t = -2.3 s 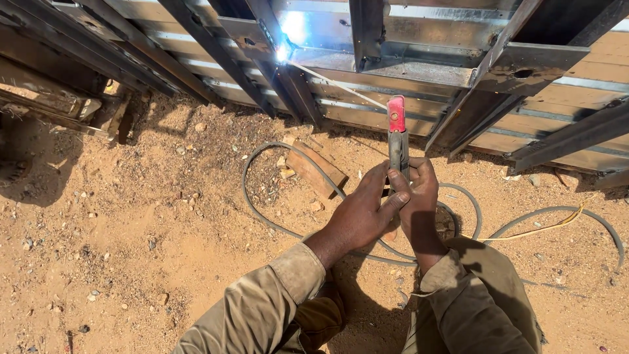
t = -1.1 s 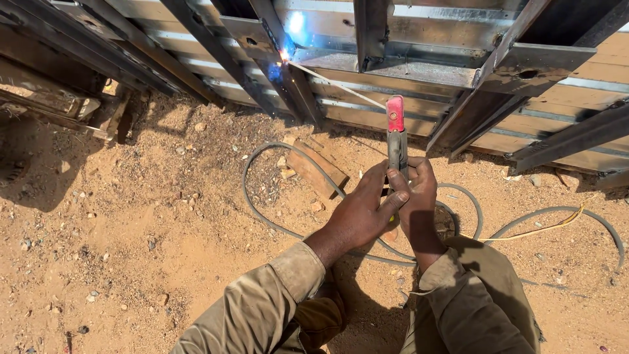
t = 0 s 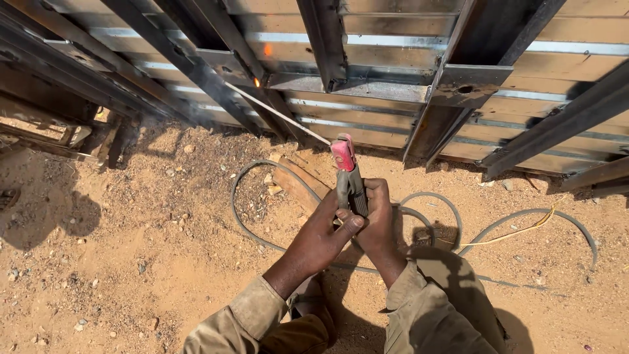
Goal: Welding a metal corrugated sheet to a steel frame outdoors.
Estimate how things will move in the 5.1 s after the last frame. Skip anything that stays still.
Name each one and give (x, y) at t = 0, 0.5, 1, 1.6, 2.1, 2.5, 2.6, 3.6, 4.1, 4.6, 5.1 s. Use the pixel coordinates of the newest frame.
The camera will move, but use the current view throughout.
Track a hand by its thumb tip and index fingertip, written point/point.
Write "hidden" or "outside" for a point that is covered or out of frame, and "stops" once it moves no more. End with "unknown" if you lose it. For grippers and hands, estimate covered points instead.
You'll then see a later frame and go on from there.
red and black electrode holder with welding rod: (349, 179) (288, 215) (322, 240) (300, 193) (318, 201) (324, 198) (323, 197) (329, 195) stops
left hand: (364, 221)/(354, 184) (290, 239)/(295, 228) (316, 267)/(334, 235) (306, 216)/(320, 200) (321, 223)/(329, 214) (321, 224)/(334, 212) (318, 222)/(333, 209) stops
right hand: (338, 205)/(358, 185) (310, 254)/(307, 223) (324, 284)/(334, 253) (276, 240)/(302, 225) (300, 241)/(325, 232) (305, 240)/(325, 226) (304, 238)/(322, 225) (305, 237)/(323, 224) (308, 236)/(326, 225) (309, 240)/(327, 225) (311, 243)/(331, 226)

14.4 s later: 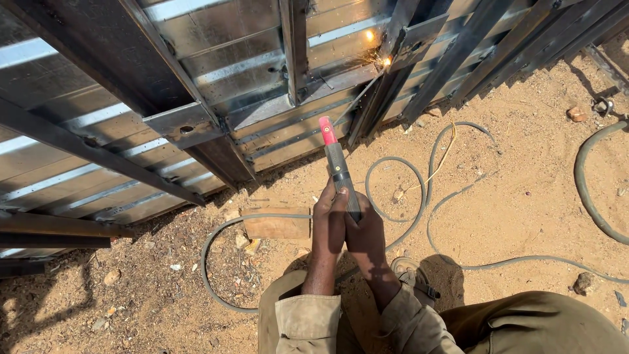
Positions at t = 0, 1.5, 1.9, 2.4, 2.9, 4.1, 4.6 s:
red and black electrode holder with welding rod: (337, 163) (340, 164) (341, 164) (341, 165) (344, 163) outside outside
left hand: (346, 191)/(338, 173) (349, 191)/(341, 171) (349, 191)/(341, 170) (349, 191)/(342, 172) (353, 192)/(345, 173) (580, 163)/(572, 139) (583, 31)/(565, 27)
right hand: (342, 211)/(348, 195) (346, 209)/(352, 195) (346, 209)/(351, 194) (346, 210)/(351, 195) (349, 211)/(353, 194) outside/(608, 73) outside

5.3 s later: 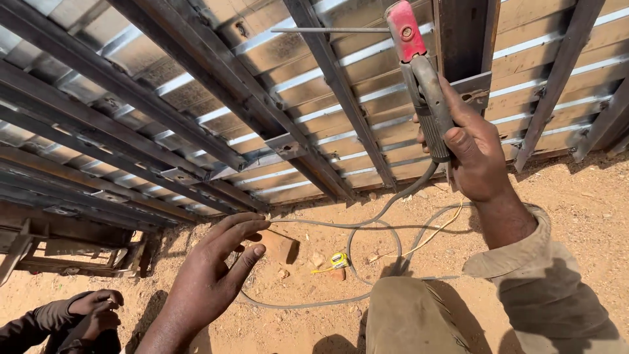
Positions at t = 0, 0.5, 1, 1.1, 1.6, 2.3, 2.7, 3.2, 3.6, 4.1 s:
red and black electrode holder with welding rod: (423, 87) (377, 169) (378, 158) stops
left hand: (268, 248)/(273, 221) (380, 229)/(373, 201) (403, 220)/(385, 179) (402, 222)/(385, 179) (398, 225)/(385, 180) (394, 227)/(384, 183) stops
right hand: (454, 134)/(435, 81) (381, 197)/(390, 175) (395, 184)/(399, 168) (393, 185)/(398, 167) (393, 182)/(398, 167) stops

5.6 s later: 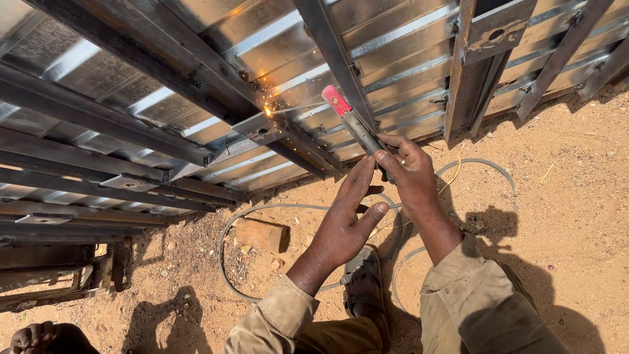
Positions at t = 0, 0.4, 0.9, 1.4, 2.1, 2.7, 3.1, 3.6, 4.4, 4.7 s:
left hand: (387, 206)/(373, 158) (386, 205)/(371, 158) (383, 204)/(371, 158) (381, 203)/(368, 158) (381, 202)/(368, 157) (381, 204)/(369, 158) (378, 202)/(367, 159) (378, 203)/(367, 160) (374, 205)/(364, 162) (373, 206)/(364, 164)
right hand: (378, 154)/(379, 138) (377, 154)/(378, 138) (375, 155)/(376, 138) (374, 154)/(374, 139) (373, 154)/(372, 140) (375, 156)/(375, 140) (373, 155)/(374, 140) (373, 157)/(374, 140) (367, 162)/(370, 141) (367, 162)/(371, 141)

